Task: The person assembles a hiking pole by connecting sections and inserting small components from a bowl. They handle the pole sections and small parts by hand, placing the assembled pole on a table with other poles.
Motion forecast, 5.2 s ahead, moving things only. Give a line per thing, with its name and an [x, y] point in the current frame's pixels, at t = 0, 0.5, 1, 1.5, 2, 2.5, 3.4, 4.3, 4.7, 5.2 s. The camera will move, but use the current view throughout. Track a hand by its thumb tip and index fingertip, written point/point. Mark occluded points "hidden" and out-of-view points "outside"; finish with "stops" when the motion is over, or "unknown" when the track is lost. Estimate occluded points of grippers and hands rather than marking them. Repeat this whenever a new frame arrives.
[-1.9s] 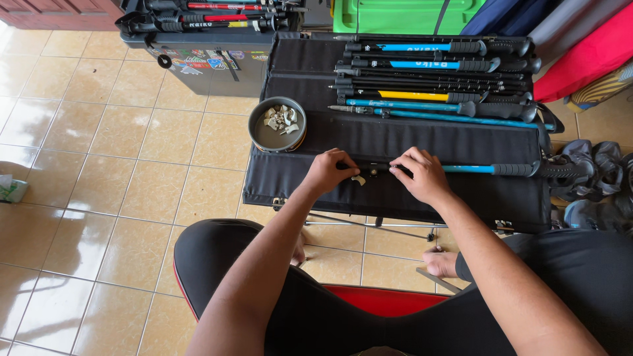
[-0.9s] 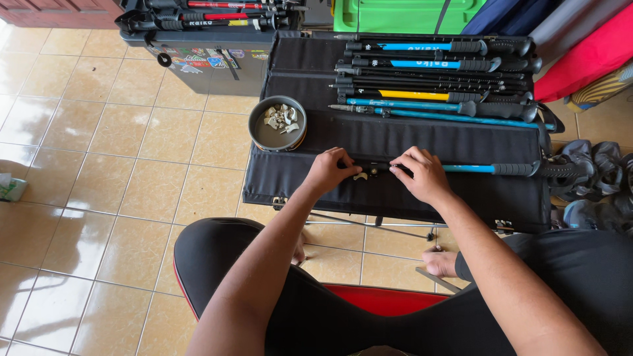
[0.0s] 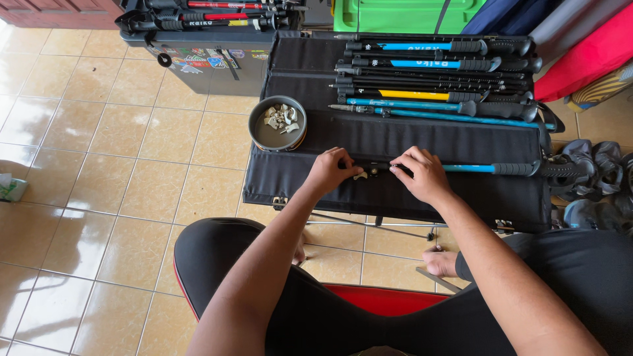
left hand: [360, 171]/[352, 166] [360, 172]/[353, 162] [360, 174]/[357, 161] [356, 169]/[356, 165] [342, 158]/[348, 151] [318, 174]/[313, 157] [325, 142]/[321, 133] [295, 136]/[297, 130] [345, 165]/[346, 156] [355, 173]/[356, 163]
right hand: [392, 170]/[393, 164] [392, 169]/[394, 164] [392, 170]/[394, 164] [392, 170]/[394, 164] [392, 169]/[393, 164] [393, 169]/[395, 164] [392, 168]/[392, 157] [374, 180]/[371, 166] [376, 178]/[373, 163] [364, 181]/[366, 172]

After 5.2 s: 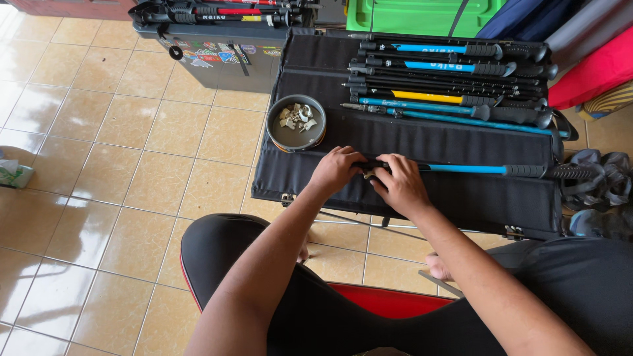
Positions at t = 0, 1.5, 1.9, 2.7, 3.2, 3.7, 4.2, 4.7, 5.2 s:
small white lock lever: [368, 175] [290, 126] hidden hidden hidden hidden hidden hidden hidden
small white lock lever: hidden [385, 168] [385, 168] [380, 171] [382, 166] [383, 166] [385, 158] [385, 154] [384, 171]
left hand: [364, 172]/[365, 162] [300, 131]/[297, 129] [329, 136]/[332, 128] [372, 166]/[369, 166] [373, 177]/[370, 166] [377, 177]/[375, 166] [379, 178]/[379, 165] [372, 173]/[372, 161] [372, 178]/[373, 165]
right hand: [373, 181]/[375, 172] [392, 164]/[390, 159] [403, 174]/[402, 161] [391, 177]/[389, 167] [385, 178]/[386, 161] [383, 170]/[385, 163] [389, 165]/[392, 167] [386, 173]/[386, 154] [387, 175]/[381, 165]

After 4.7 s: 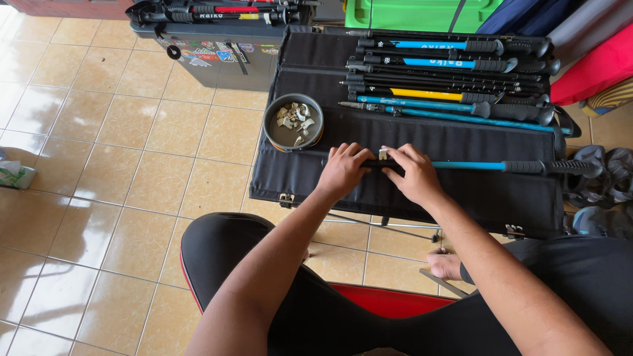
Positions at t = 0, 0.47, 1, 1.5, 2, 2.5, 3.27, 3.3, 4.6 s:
small white lock lever: [384, 152] [382, 169] [382, 170] [383, 180] stops
left hand: [370, 172]/[371, 159] [371, 177]/[372, 164] [370, 174]/[374, 161] [374, 175]/[375, 162] [378, 176]/[377, 163] [377, 178]/[376, 167] [383, 169]/[382, 165] stops
right hand: [384, 172]/[384, 152] [386, 174]/[379, 164] [383, 173]/[381, 156] [390, 174]/[386, 162] stops

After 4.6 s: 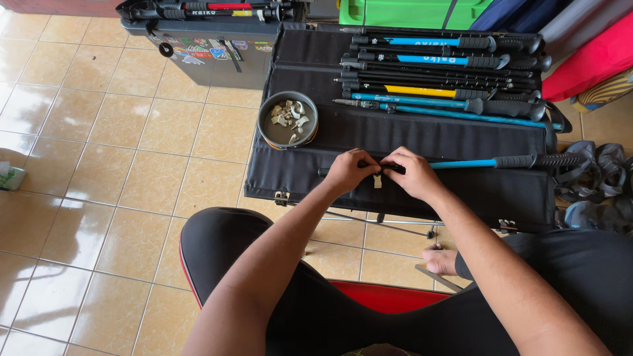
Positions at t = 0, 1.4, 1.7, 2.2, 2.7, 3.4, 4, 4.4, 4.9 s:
blue and black hiking pole: [452, 164] [453, 165] [452, 165] [452, 166] [453, 169] [453, 175] stops

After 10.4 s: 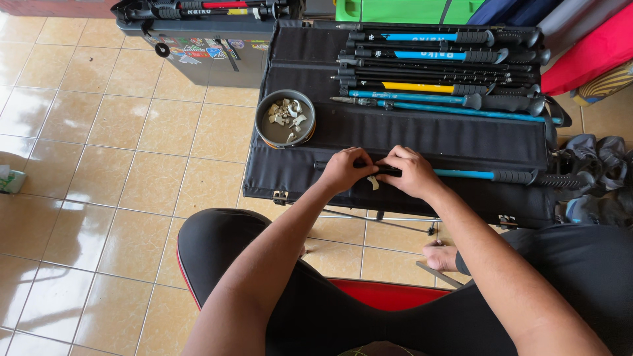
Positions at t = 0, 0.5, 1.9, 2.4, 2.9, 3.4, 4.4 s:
left hand: [377, 167]/[372, 163] [376, 157]/[371, 161] [376, 166]/[375, 159] [376, 163]/[373, 161] [369, 166]/[367, 157] [375, 161]/[376, 155] [288, 126]/[291, 124]

